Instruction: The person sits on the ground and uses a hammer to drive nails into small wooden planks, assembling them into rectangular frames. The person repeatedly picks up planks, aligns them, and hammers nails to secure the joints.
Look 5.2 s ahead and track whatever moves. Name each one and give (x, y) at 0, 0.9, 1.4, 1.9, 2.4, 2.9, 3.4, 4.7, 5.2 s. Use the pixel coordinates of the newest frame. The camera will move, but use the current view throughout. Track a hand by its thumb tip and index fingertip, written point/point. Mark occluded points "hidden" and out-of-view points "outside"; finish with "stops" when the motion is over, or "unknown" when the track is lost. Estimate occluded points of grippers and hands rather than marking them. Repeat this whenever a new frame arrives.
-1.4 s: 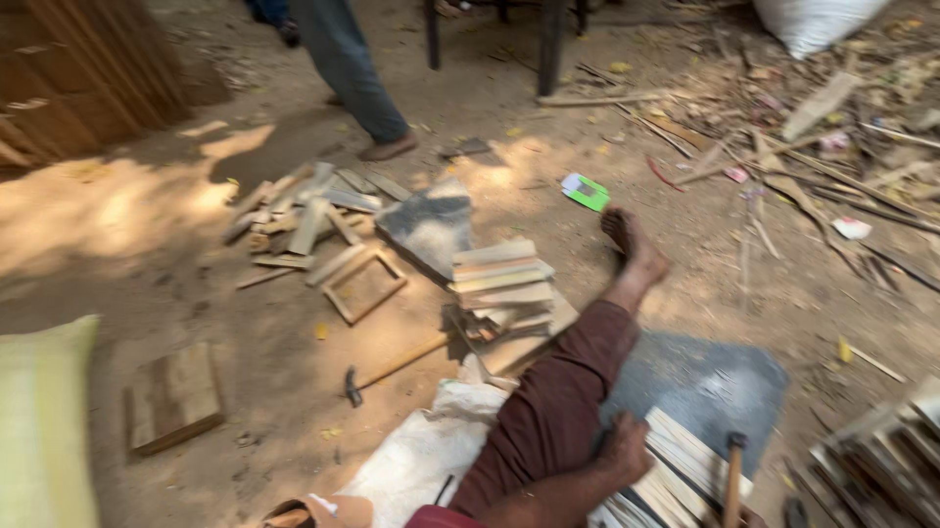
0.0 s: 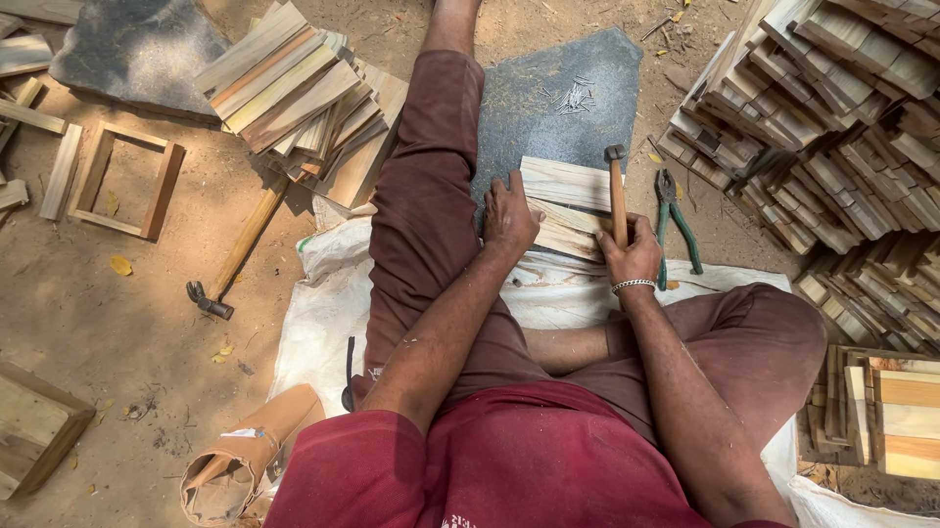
wooden-handled hammer: (618, 202) (599, 235) (616, 196) (614, 192) (614, 193) (612, 193) (617, 193) (643, 242) (683, 173)
wooden frame with pale slats: (567, 214) (568, 210) (560, 205) (568, 205) (567, 205) (568, 206) (564, 202) (569, 207) (582, 148)
left hand: (543, 216)/(516, 177) (551, 250)/(558, 223) (534, 207)/(521, 181) (538, 206)/(523, 185) (536, 207)/(522, 184) (559, 240)/(551, 188) (554, 250)/(560, 200) (528, 234)/(559, 186) (530, 147)/(536, 143)
right hand: (600, 236)/(624, 224) (600, 269)/(615, 236) (596, 221)/(618, 214) (599, 222)/(623, 210) (598, 221)/(621, 210) (599, 223)/(621, 212) (603, 220)/(622, 212) (620, 247)/(623, 247) (665, 190)/(693, 159)

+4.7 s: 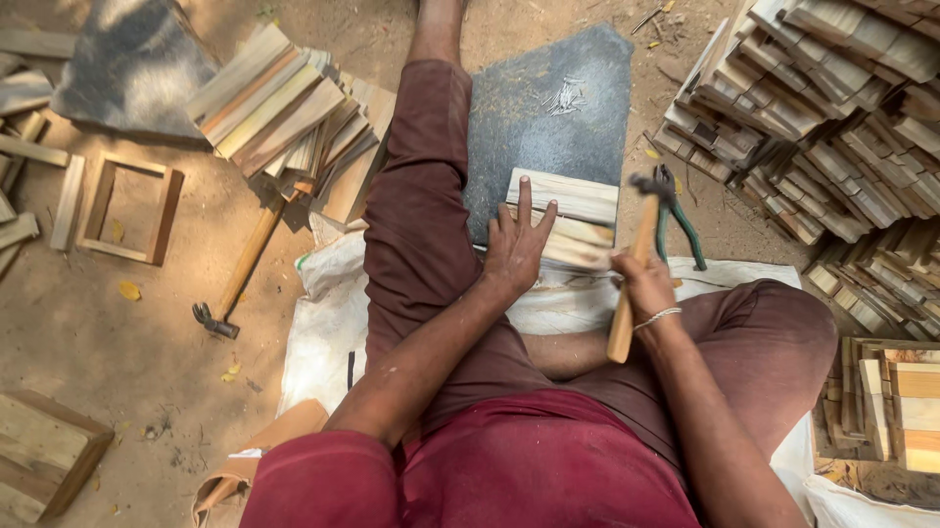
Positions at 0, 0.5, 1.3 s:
wooden-handled hammer: (640, 249) (673, 181) (640, 173)
wooden frame with pale slats: (562, 219) (573, 159) (570, 154)
left hand: (524, 247)/(551, 198) (520, 160)/(526, 156) (519, 162)/(527, 151)
right hand: (618, 256)/(621, 256) (654, 199)/(683, 166) (633, 209)/(653, 147)

